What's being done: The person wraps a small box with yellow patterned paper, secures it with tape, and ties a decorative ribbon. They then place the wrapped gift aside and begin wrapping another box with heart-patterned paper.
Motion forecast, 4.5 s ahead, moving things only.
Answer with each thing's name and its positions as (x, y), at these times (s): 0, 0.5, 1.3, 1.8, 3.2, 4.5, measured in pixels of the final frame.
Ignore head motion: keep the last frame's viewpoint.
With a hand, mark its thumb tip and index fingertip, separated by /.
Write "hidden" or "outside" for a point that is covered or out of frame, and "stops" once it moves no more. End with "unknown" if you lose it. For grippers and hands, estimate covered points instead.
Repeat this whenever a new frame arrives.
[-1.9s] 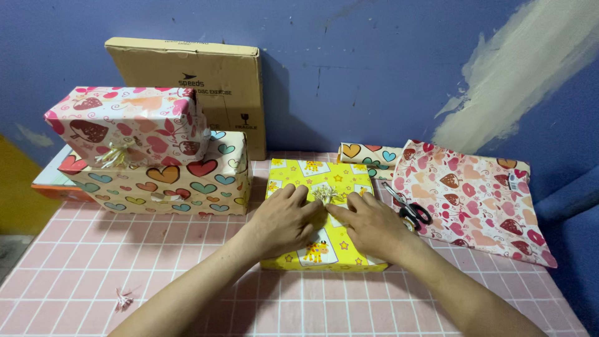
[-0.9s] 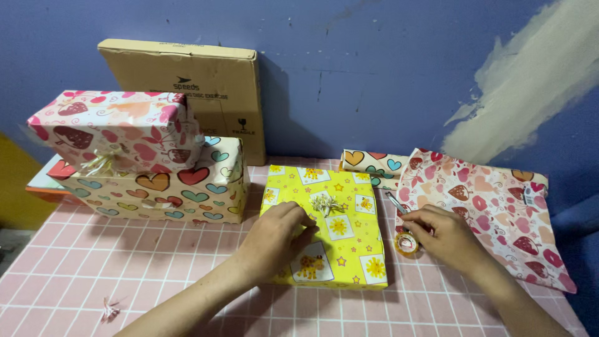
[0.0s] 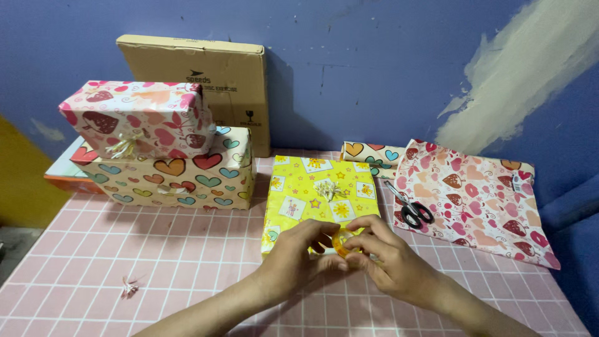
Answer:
yellow tape roll: (343, 242) (319, 236) (320, 247) (315, 244) (318, 246) (319, 233)
left hand: (345, 266)/(338, 231) (311, 242)/(315, 223) (321, 270)/(318, 242) (316, 249)/(316, 243) (310, 241)/(313, 240) (313, 247)/(312, 222)
right hand: (352, 260)/(346, 249) (330, 248)/(325, 239) (330, 258)/(327, 250) (330, 252)/(325, 246) (331, 250)/(324, 245) (326, 252)/(325, 245)

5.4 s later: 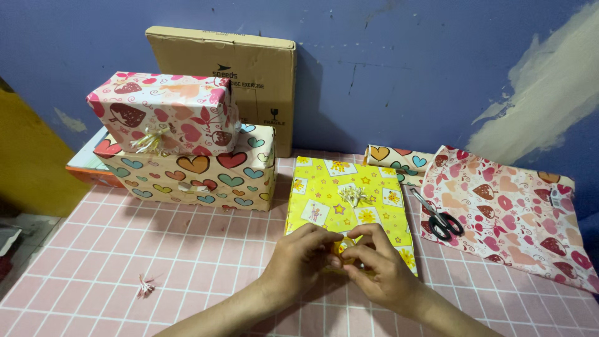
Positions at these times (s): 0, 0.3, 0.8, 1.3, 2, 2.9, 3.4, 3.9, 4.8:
yellow tape roll: (343, 246) (343, 246) (344, 245) (342, 247) (341, 250) (354, 226) (349, 232) (350, 238) (342, 249)
black-handled scissors: (437, 217) (437, 217) (437, 217) (437, 217) (437, 217) (437, 217) (448, 216) (456, 213) (408, 256)
left hand: (338, 261)/(339, 237) (338, 262)/(339, 240) (335, 255)/(334, 229) (342, 276)/(329, 226) (330, 241)/(322, 212) (346, 220)/(374, 183) (349, 224)/(378, 187) (342, 222)/(383, 196) (355, 226)/(392, 193)
right hand: (346, 269)/(346, 259) (346, 269)/(345, 258) (349, 265)/(348, 255) (345, 269)/(346, 256) (346, 265)/(349, 256) (415, 208)/(416, 205) (434, 228)/(440, 214) (435, 225)/(426, 204) (392, 264)/(375, 234)

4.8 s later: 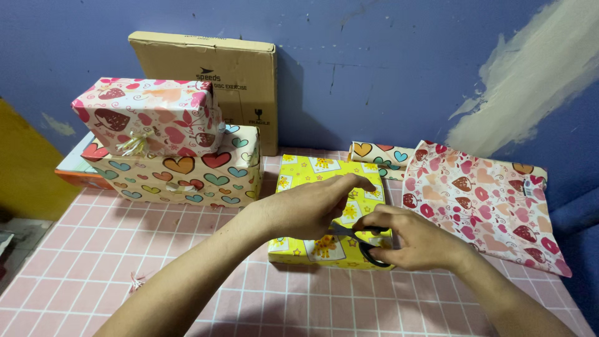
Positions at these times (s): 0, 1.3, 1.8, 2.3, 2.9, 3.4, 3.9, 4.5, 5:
yellow tape roll: (325, 242) (340, 217) (402, 188) (400, 194) stops
black-handled scissors: (360, 239) (379, 223) (440, 206) (435, 210) (419, 219) stops
left hand: (337, 220)/(371, 187) (341, 222)/(332, 177) (352, 210)/(339, 168) (362, 215)/(356, 173) (362, 221)/(360, 174) (346, 222)/(332, 192) (337, 216)/(323, 186) (332, 208)/(313, 181) (324, 203)/(307, 172)
right hand: (374, 255)/(359, 228) (391, 252)/(381, 222) (434, 228)/(436, 210) (425, 235)/(425, 222) (409, 219)/(399, 212) (376, 229)/(376, 234) (371, 228)/(366, 229) (357, 222)/(359, 225) (349, 207)/(355, 213)

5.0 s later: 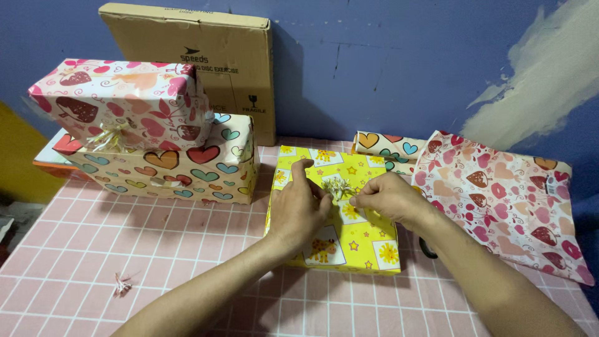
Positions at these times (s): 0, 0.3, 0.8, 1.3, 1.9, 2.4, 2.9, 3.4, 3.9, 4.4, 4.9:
left hand: (326, 199)/(308, 165) (325, 196)/(306, 160) (325, 199)/(307, 164) (312, 194)/(306, 166) (324, 225)/(329, 202) (319, 231)/(324, 200) (319, 226)/(315, 214) (319, 224)/(319, 208) (321, 225)/(326, 195) (322, 225)/(330, 198) (327, 226)/(329, 200)
right hand: (353, 202)/(360, 209) (350, 200)/(359, 203) (350, 200)/(359, 202) (365, 192)/(369, 189) (354, 223)/(345, 201) (361, 226)/(352, 202) (363, 226)/(349, 199) (364, 230)/(335, 197) (365, 228)/(335, 198) (357, 221)/(340, 199) (359, 225)/(345, 202)

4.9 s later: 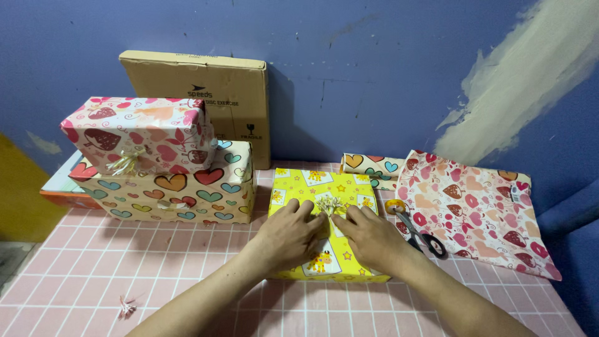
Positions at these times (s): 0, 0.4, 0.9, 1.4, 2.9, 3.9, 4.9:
small pink ribbon bow: (126, 307) (126, 307) (126, 307) hidden (289, 227) (338, 212) (338, 222)
left hand: (321, 239)/(322, 214) (318, 239)/(325, 216) (319, 238)/(321, 220) (224, 243)/(233, 230) (283, 234)/(279, 221) (331, 224)/(321, 211) (334, 233)/(327, 219)
right hand: (350, 237)/(336, 216) (353, 237)/(340, 216) (356, 233)/(349, 216) (307, 250)/(297, 231) (303, 235)/(297, 219) (356, 234)/(350, 216) (342, 229)/(341, 219)

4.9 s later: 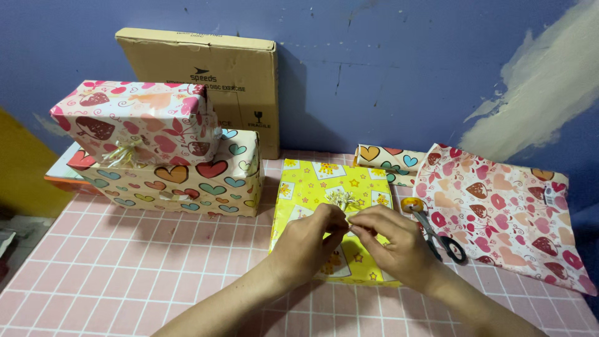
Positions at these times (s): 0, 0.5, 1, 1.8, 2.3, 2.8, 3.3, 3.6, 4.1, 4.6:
small pink ribbon bow: (349, 222) (352, 221) (352, 216) (343, 206) (352, 231) (367, 206) (339, 202) stops
left hand: (344, 232)/(337, 217) (347, 232)/(338, 217) (344, 228)/(344, 217) (332, 211)/(330, 201) (341, 230)/(333, 216) (329, 223)/(325, 211) (322, 238)/(330, 222) (329, 230)/(331, 222) stops
right hand: (353, 230)/(353, 219) (364, 228)/(357, 218) (367, 231)/(360, 215) (368, 221)/(365, 204) (354, 240)/(348, 221) (368, 212)/(362, 200) (352, 202)/(345, 195) (346, 198)/(337, 194) stops

